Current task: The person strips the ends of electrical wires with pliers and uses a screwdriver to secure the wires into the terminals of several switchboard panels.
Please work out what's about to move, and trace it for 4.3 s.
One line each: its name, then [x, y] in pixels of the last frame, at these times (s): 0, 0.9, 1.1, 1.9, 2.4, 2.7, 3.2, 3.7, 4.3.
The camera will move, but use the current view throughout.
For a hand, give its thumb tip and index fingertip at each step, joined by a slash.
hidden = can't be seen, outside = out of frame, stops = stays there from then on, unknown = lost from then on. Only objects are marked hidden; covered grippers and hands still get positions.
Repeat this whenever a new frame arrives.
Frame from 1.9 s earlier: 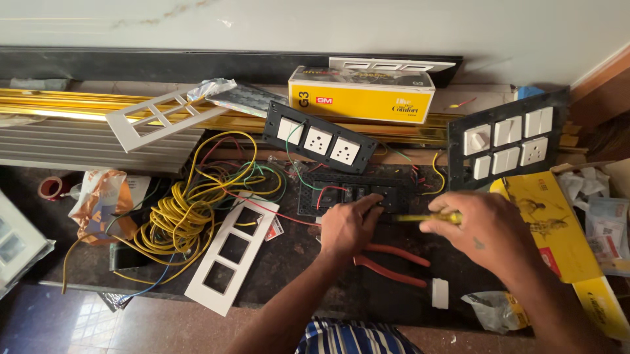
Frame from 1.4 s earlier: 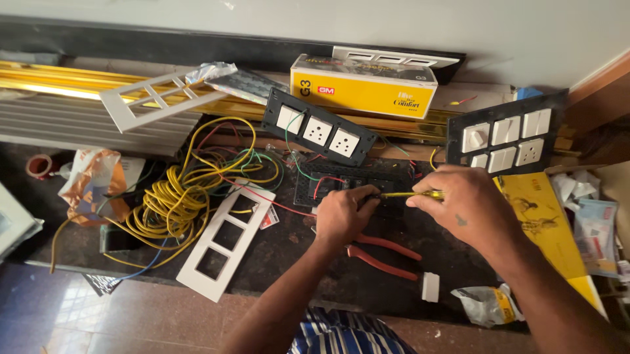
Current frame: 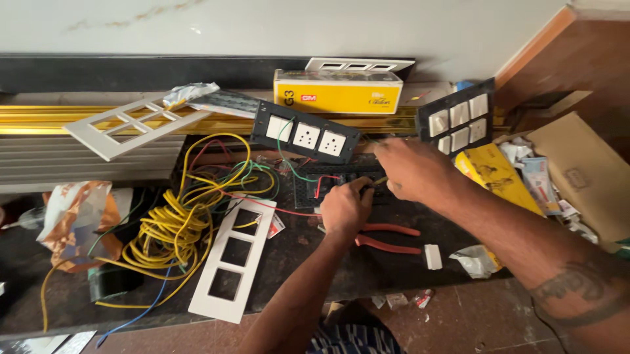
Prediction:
yellow-handled screwdriver: [386, 178] [382, 178] [379, 177] [377, 177] [374, 175] [370, 178] [373, 179] [375, 176] [403, 182]
left hand: [372, 189]/[369, 183] [372, 190]/[369, 184] [372, 189]/[368, 181] [369, 187]/[364, 181] [371, 186]/[367, 183] [373, 186]/[367, 185] [373, 186]/[366, 186] [373, 185]/[366, 185] [365, 204]/[361, 183]
right hand: [386, 180]/[387, 163] [385, 187]/[390, 169] [382, 184]/[400, 173] [385, 179]/[397, 169] [388, 172]/[397, 167] [388, 181]/[396, 175] [386, 175]/[396, 167] [396, 177]/[404, 179] [417, 188]/[412, 176]

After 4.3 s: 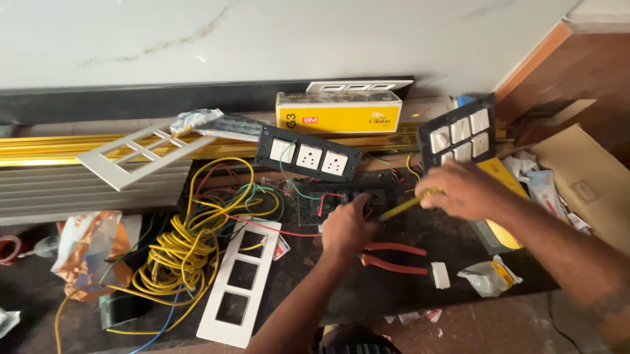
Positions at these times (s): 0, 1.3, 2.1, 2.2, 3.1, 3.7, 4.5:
yellow-handled screwdriver: [408, 204] [491, 169] stops
red-handled pliers: [379, 255] [379, 255] [380, 252] [378, 246] [372, 226] [412, 242] [439, 191]
black switchboard panel with exposed terminals: [345, 204] [361, 192] stops
long red wire: [285, 232] [287, 205] [271, 207] [271, 208] [274, 207] [225, 170] [245, 196]
short red wire: hidden hidden hidden hidden [363, 196] [360, 189] [369, 174]
left hand: [371, 223]/[367, 202] [356, 183]/[349, 194] [345, 188]/[334, 191] [342, 190]/[333, 190] [340, 200]/[337, 198] [270, 179]/[271, 176] [374, 176]/[380, 183]
right hand: [423, 207]/[418, 195] [381, 235]/[384, 207] [378, 266]/[363, 257] [373, 260]/[362, 257] [352, 237]/[352, 247] [398, 264]/[385, 261] [414, 222]/[404, 218]

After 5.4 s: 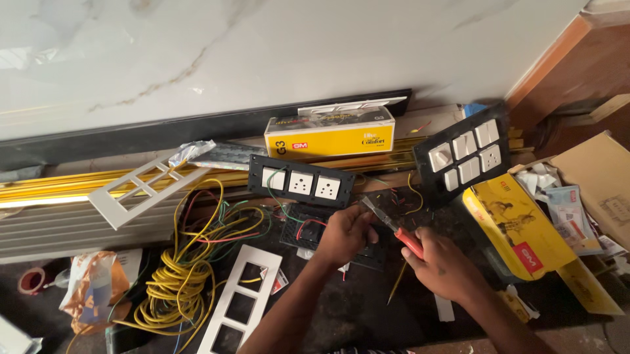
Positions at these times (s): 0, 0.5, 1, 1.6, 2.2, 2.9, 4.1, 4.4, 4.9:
yellow-handled screwdriver: [402, 273] [402, 273] [402, 273] [402, 273] [397, 282] [352, 297] [335, 278] [288, 312] [306, 286]
red-handled pliers: [402, 234] [389, 244] [389, 255] [386, 245] [356, 287] stops
black switchboard panel with exposed terminals: [333, 235] [325, 242] [316, 252] stops
short red wire: [362, 212] [368, 222] [372, 221] [363, 211] [357, 210] [365, 228] [363, 243] stops
left hand: [368, 214]/[374, 224] [388, 227]/[359, 237] [372, 224]/[361, 237] [374, 213]/[358, 233] [355, 216]/[367, 219] [356, 236]/[363, 232] [358, 244]/[362, 243] stops
right hand: [404, 249]/[416, 238] [404, 252]/[412, 256] [399, 259]/[399, 262] [387, 238]/[384, 239] [407, 234]/[420, 235] [375, 241]/[374, 221] [375, 243]/[376, 247] [369, 252]/[369, 244] [367, 243]/[368, 234]

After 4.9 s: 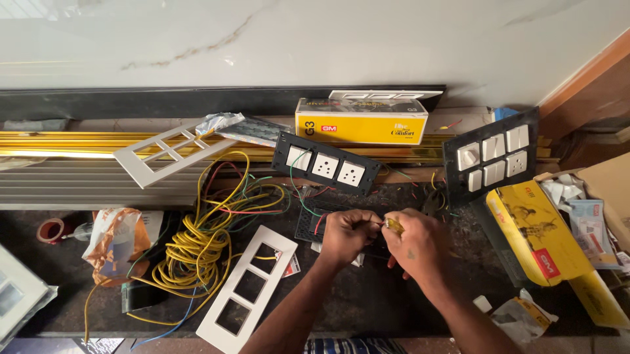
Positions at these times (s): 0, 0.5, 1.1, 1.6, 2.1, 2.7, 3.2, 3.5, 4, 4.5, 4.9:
yellow-handled screwdriver: [394, 226] [414, 227] [403, 224] [433, 205] [341, 221] [305, 216] [281, 250] [302, 264] [350, 276] [377, 290] [384, 232]
short red wire: [379, 222] [379, 222] [377, 219] [359, 226] stops
left hand: [376, 225]/[381, 224] [377, 223]/[382, 222] [376, 221]/[380, 220] [346, 216]/[351, 200] [359, 234]/[353, 218] [358, 233]/[353, 217] [362, 230]/[358, 213] [361, 228]/[357, 213] [361, 220]/[363, 208] [370, 218]/[370, 209] [367, 215]/[365, 208]
right hand: [388, 225]/[389, 217] [388, 224]/[382, 223] [384, 219]/[387, 216] [422, 196]/[416, 184] [373, 205]/[387, 172] [370, 204]/[379, 182] [362, 210]/[363, 201] [366, 214]/[363, 208] [349, 215]/[369, 197] [360, 219]/[360, 200] [366, 200]/[374, 170]

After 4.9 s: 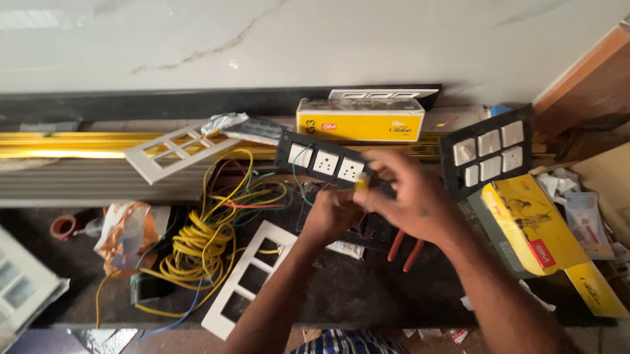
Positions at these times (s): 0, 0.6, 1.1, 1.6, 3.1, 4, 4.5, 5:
yellow-handled screwdriver: [361, 187] [333, 180] [331, 181] [331, 181] [377, 191] [365, 196] [363, 200] [358, 201]
black switchboard panel with exposed terminals: [349, 218] [351, 221] [351, 223] [351, 224] [351, 225] [341, 225] stops
short red wire: [361, 225] [379, 211] [375, 221] [373, 222] [379, 225] stops
left hand: [367, 209]/[365, 203] [352, 193]/[347, 192] [351, 192]/[347, 193] [351, 193]/[346, 193] [354, 212]/[357, 205] [357, 236]/[352, 211] stops
right hand: [363, 191]/[371, 163] [376, 223]/[379, 215] [384, 222]/[381, 221] [381, 225]/[375, 221] [366, 195]/[375, 167] [359, 192]/[366, 157] [357, 196]/[362, 164] [357, 189]/[363, 162]

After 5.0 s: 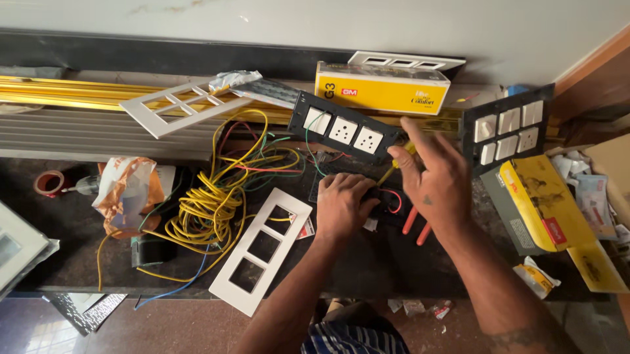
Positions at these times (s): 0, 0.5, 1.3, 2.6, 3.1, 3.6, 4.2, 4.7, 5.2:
yellow-handled screwdriver: [397, 161] [396, 172] [386, 182] [380, 180] [381, 181] [383, 180] [384, 176] [376, 179] [381, 178]
right hand: [395, 150]/[407, 120] [385, 171]/[402, 158] [384, 185]/[395, 162] [383, 175]/[389, 164] [380, 180]/[392, 162] [387, 185]/[399, 165] [396, 173]/[398, 167] stops

